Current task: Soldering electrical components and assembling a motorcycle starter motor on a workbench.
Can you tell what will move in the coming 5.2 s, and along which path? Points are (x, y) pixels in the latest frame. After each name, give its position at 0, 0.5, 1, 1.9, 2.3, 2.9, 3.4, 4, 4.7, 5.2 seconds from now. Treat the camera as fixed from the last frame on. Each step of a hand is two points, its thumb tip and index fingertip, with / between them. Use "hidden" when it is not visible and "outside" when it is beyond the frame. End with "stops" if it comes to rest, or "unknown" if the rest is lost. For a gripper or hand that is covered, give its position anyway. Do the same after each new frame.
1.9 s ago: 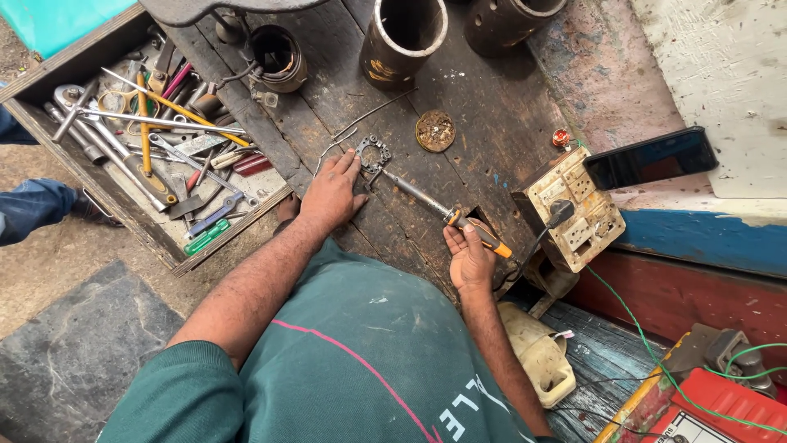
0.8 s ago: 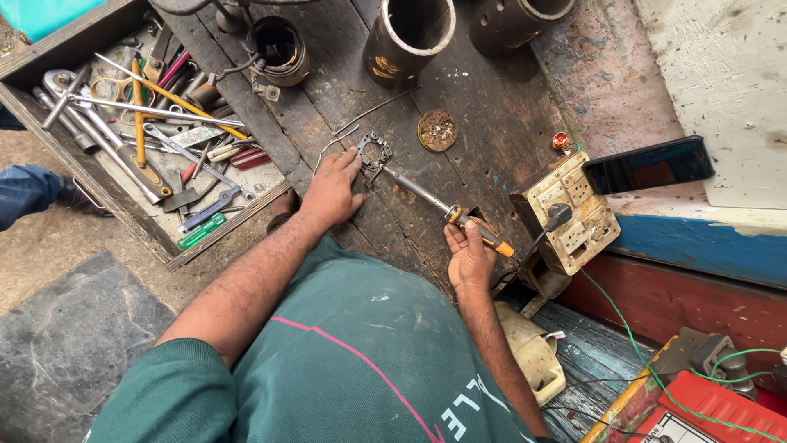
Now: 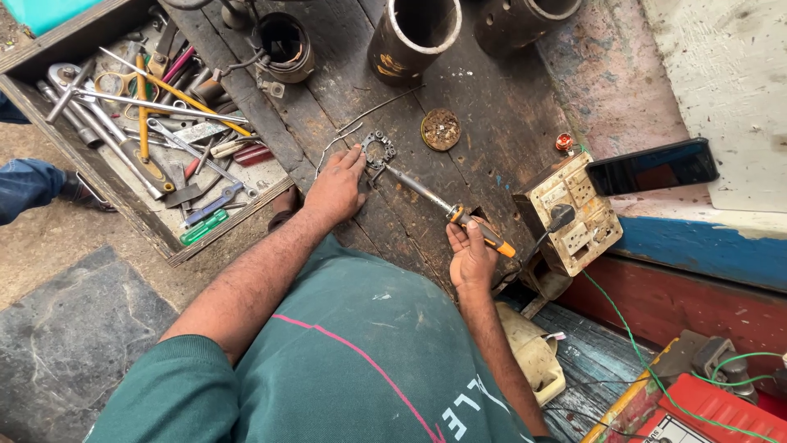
left hand: (361, 199)/(361, 154) (359, 196)/(362, 154) (360, 197)/(363, 152) (360, 196)/(362, 153) (361, 197)/(363, 154) (361, 196)/(364, 153) (363, 174)/(361, 142) (366, 160)/(365, 150) stops

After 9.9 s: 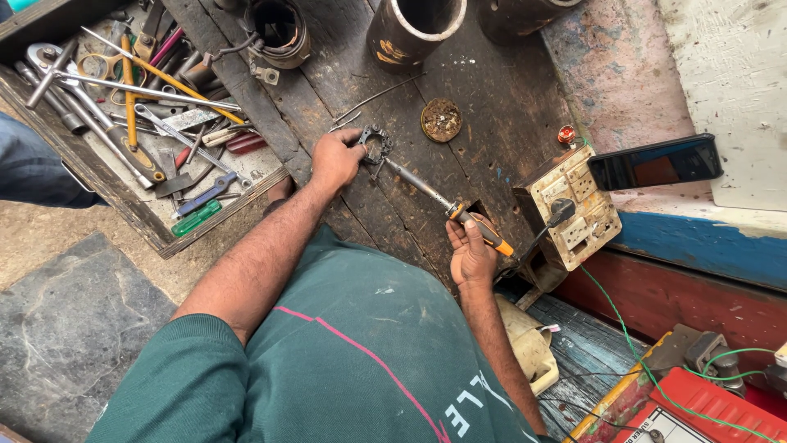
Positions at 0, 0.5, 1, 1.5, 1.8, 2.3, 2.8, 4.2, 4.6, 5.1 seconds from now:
left hand: (364, 148)/(363, 133) (364, 150)/(366, 129) (371, 158)/(376, 132) (371, 161)/(378, 140) (366, 152)/(367, 133) (366, 149)/(367, 134) (370, 147)/(374, 132) (369, 147)/(369, 135) (370, 146)/(371, 135) (370, 140)/(368, 129)

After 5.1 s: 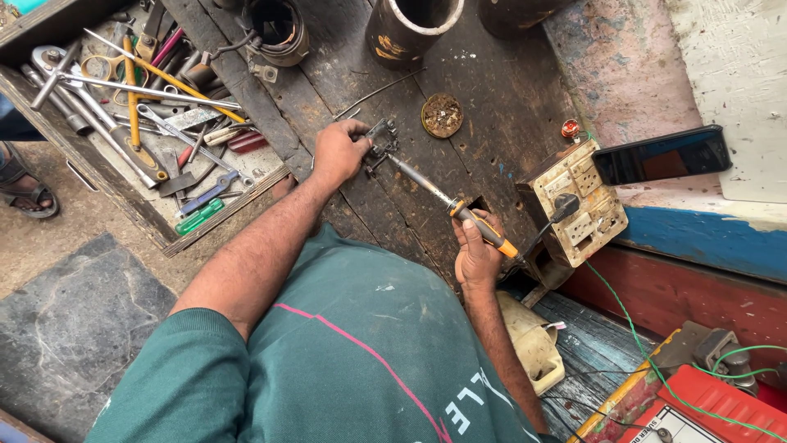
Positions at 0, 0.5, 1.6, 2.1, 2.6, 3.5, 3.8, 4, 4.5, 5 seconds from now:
left hand: (369, 141)/(367, 130) (369, 141)/(367, 133) (375, 146)/(375, 136) (374, 146)/(376, 139) (376, 155)/(378, 146) (367, 141)/(369, 132) (365, 139)/(366, 125) (364, 142)/(355, 127) (374, 172)/(365, 155) (368, 162)/(362, 151)

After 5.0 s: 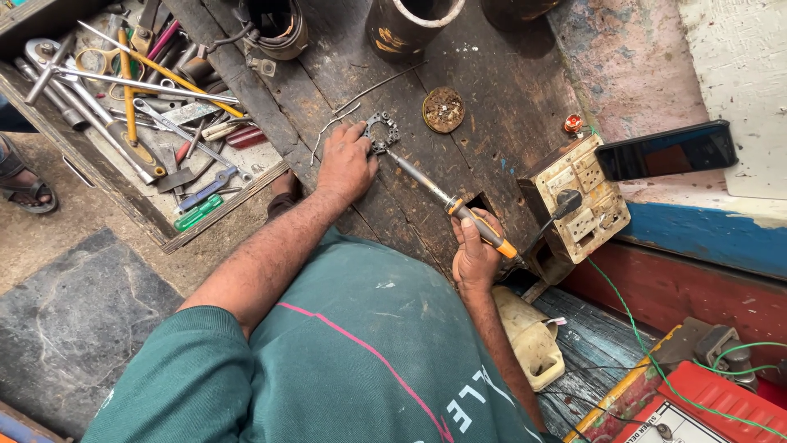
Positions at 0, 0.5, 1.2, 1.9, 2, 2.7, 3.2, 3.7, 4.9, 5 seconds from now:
bent silver solder wire: (332, 121) (332, 121) (332, 121) (332, 121) (332, 121) (336, 118) (340, 109) (368, 138) stops
left hand: (372, 159)/(366, 148) (372, 171)/(366, 153) (367, 137)/(362, 116) (368, 142)/(363, 126) (368, 142)/(363, 126) (335, 131)/(326, 121) (332, 122)/(325, 119) (366, 148)/(370, 136) stops

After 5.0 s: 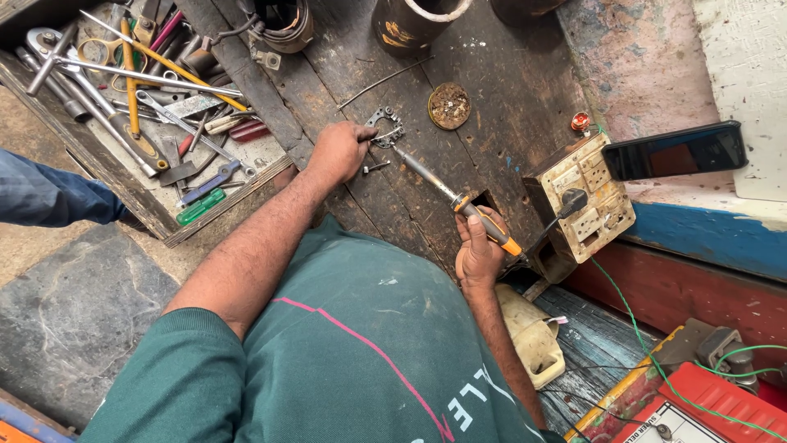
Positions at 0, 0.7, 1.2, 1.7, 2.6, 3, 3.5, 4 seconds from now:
left hand: (368, 144)/(373, 133) (368, 141)/(375, 128) (367, 154)/(369, 145) (366, 153)/(368, 149) (370, 153)/(371, 145) stops

